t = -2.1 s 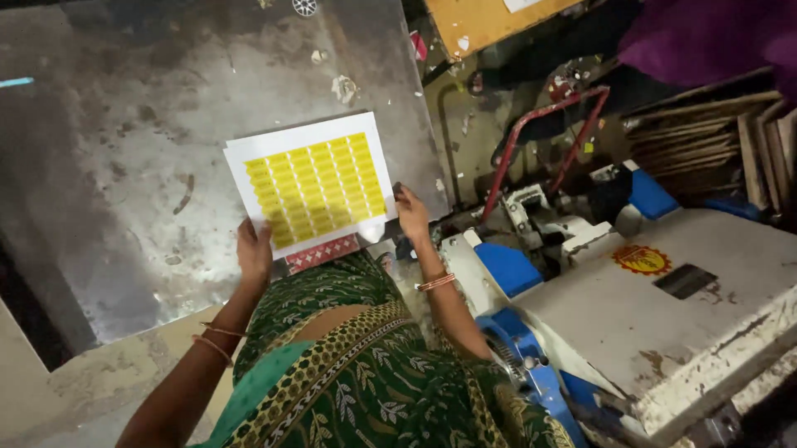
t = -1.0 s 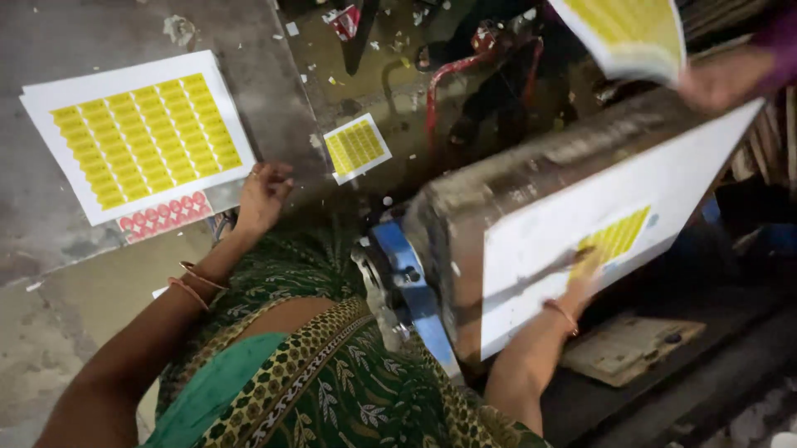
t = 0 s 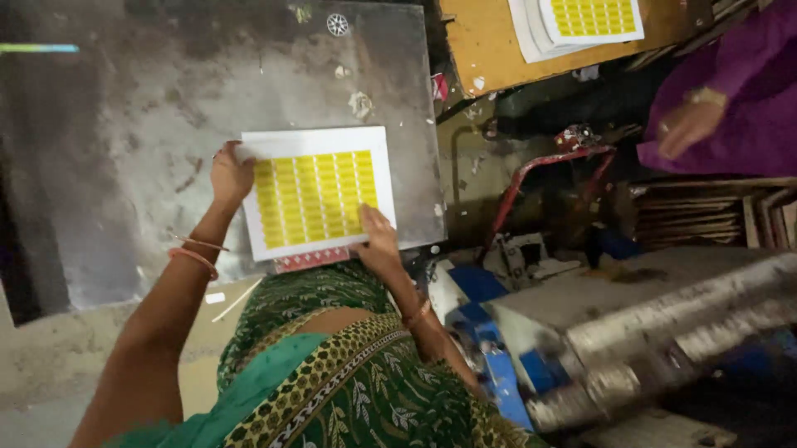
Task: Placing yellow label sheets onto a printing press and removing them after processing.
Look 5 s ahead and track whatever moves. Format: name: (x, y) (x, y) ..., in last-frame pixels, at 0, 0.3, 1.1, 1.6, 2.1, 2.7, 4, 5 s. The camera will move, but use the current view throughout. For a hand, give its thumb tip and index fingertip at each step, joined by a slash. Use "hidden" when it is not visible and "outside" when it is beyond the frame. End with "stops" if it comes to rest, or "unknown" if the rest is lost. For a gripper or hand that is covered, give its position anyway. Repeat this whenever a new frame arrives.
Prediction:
yellow label sheet: hidden hidden hidden (628, 264) (524, 246) (429, 269) (323, 175) hidden
yellow label sheet: (592, 12) (592, 12) (592, 12) (592, 12) (592, 12) hidden (669, 328) (315, 190)
left hand: (251, 158)/(244, 145) (255, 148)/(260, 132) (412, 230)/(418, 212) (424, 240)/(422, 227) (441, 245)/(434, 211) (399, 253)/(417, 226) (326, 170)/(328, 160) (252, 160)/(236, 148)
right hand: (352, 245)/(360, 208) (380, 237)/(394, 211) (639, 424)/(640, 414) (570, 290)/(608, 289) (453, 239)/(491, 212) (504, 243)/(507, 247) (621, 322)/(626, 321) (355, 246)/(362, 206)

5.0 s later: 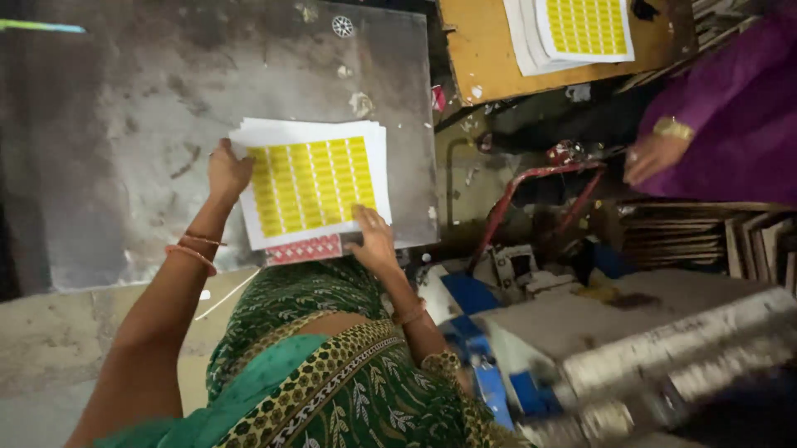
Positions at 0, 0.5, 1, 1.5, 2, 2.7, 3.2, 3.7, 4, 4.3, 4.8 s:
yellow label sheet: (311, 185) (319, 189) (299, 173) (299, 173) (299, 173) hidden hidden hidden hidden hidden hidden
yellow label sheet: hidden hidden hidden (638, 327) (466, 191) (320, 188) (313, 184) (310, 187) (310, 187) (321, 191) (314, 191)
left hand: (251, 155)/(236, 142) (262, 135)/(267, 129) (369, 216)/(374, 198) (391, 235)/(396, 221) (411, 230)/(408, 207) (258, 139)/(261, 128) (272, 152)/(261, 122) (284, 175)/(267, 141) (286, 173)/(270, 140) (266, 150)/(264, 128) (256, 145)/(260, 134)
right hand: (347, 244)/(356, 205) (369, 236)/(389, 213) (536, 347)/(533, 345) (581, 311)/(607, 324) (412, 233)/(414, 210) (363, 238)/(387, 208) (337, 226)/(364, 191) (305, 201)/(324, 167) (367, 201)/(395, 183) (370, 242)/(390, 222) (382, 247)/(393, 234)

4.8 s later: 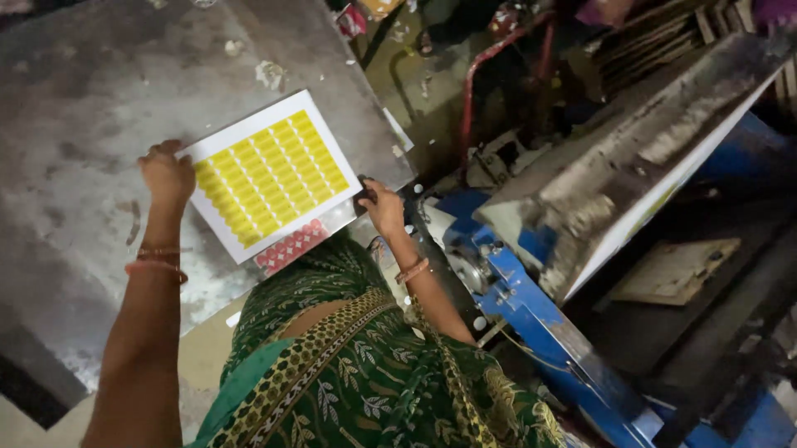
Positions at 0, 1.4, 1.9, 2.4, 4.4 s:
yellow label sheet: (269, 177) (226, 163) (226, 163) hidden hidden
yellow label sheet: outside outside (454, 102) (257, 165) (238, 160)
left hand: (188, 158)/(184, 145) (406, 170)/(410, 158) (427, 191)/(417, 163) (191, 164)/(182, 165) (420, 211)/(400, 152)
right hand: (363, 200)/(367, 182) (665, 231)/(656, 225) (457, 171)/(455, 152) (316, 205)/(309, 175) (385, 178)/(399, 146)

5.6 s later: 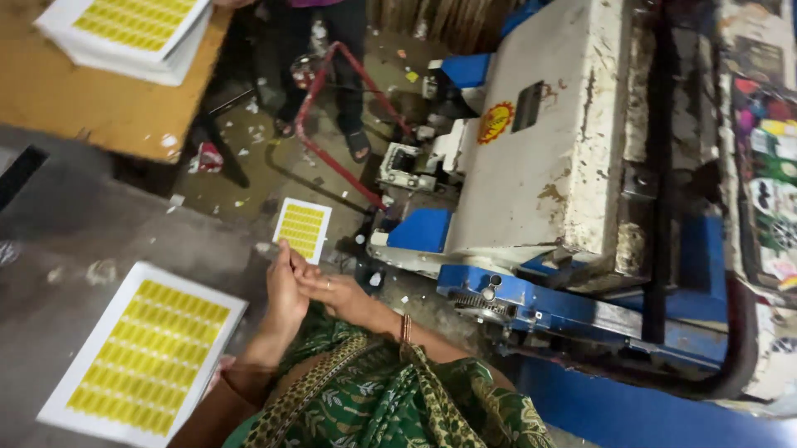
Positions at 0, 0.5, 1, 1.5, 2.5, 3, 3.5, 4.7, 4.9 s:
yellow label sheet: hidden hidden (449, 106) (206, 231) (162, 349) (143, 362) (143, 362) hidden hidden
yellow label sheet: (135, 15) (135, 15) (135, 15) (135, 15) hidden hidden (427, 99) (154, 348) (144, 356)
left hand: (280, 241)/(292, 262) (264, 247)/(271, 243) (254, 274)/(256, 268) (219, 297)/(218, 299) (108, 365)/(89, 361) (266, 285)/(257, 270) (263, 295)/(249, 284) (82, 380)/(77, 368) (71, 384)/(60, 375)
right hand: (327, 299)/(297, 285) (538, 209)/(531, 211) (422, 167)/(443, 141) (227, 309)/(204, 296) (264, 317)/(248, 285) (535, 201)/(519, 210) (404, 175)/(427, 148) (230, 323)/(216, 288) (232, 323)/(212, 290)

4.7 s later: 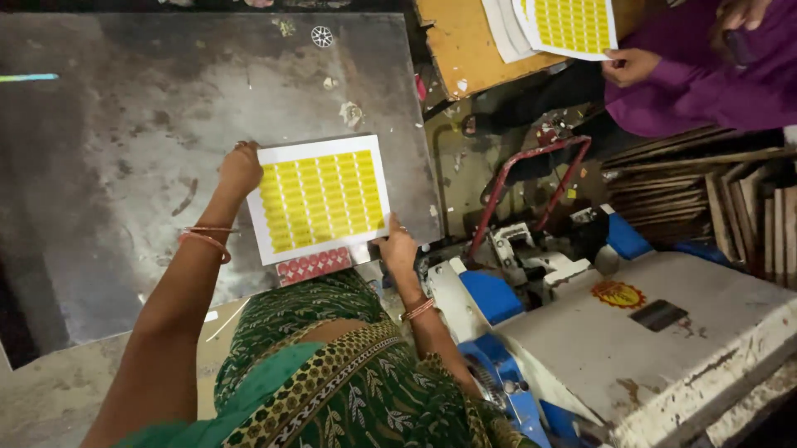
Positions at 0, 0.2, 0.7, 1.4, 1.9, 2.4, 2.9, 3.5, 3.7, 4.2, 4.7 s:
yellow label sheet: (321, 199) (317, 200) (307, 188) (307, 188) (307, 188) (307, 188) (307, 188) (307, 188) (307, 188) (307, 188) hidden
yellow label sheet: (570, 22) (570, 22) (570, 22) (570, 22) (570, 22) (570, 22) (570, 22) (570, 22) (654, 294) (478, 185) (303, 191)
left hand: (252, 159)/(256, 147) (253, 158)/(254, 145) (416, 220)/(440, 223) (438, 247)/(456, 234) (427, 243)/(435, 201) (425, 279)/(432, 280) (454, 280)/(454, 259) (449, 247)/(447, 230) (427, 254)/(429, 237) (419, 233)/(405, 211) (237, 161)/(219, 148)
right hand: (374, 240)/(393, 211) (377, 242)/(392, 211) (381, 250)/(380, 234) (395, 257)/(400, 246) (374, 280)/(425, 219) (386, 290)/(376, 267) (472, 300)/(486, 276) (695, 393)/(681, 380) (578, 286)/(604, 296) (411, 239)/(414, 223) (355, 238)/(362, 208)

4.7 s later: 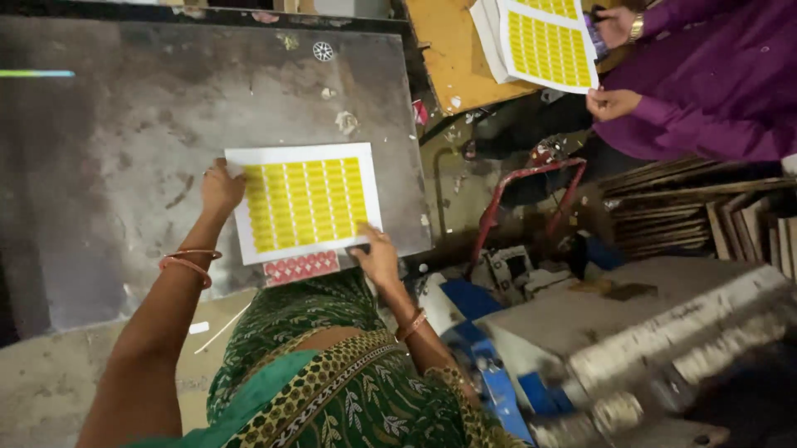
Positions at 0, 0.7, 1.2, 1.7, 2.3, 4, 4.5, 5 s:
yellow label sheet: (548, 44) (548, 44) (548, 44) (548, 44) (548, 44) (590, 273) (395, 185) (307, 200)
left hand: (245, 174)/(229, 161) (251, 161)/(253, 150) (245, 154)/(252, 148) (252, 179)/(247, 159) (331, 204)/(335, 191) (390, 246)/(393, 231) (355, 209)/(349, 206) (238, 159)/(224, 137)
right hand: (353, 251)/(361, 222) (363, 245)/(382, 223) (363, 244)/(376, 223) (382, 272)/(394, 257) (402, 273)/(399, 278) (538, 286)/(576, 289) (371, 250)/(375, 222) (352, 245)/(371, 210)

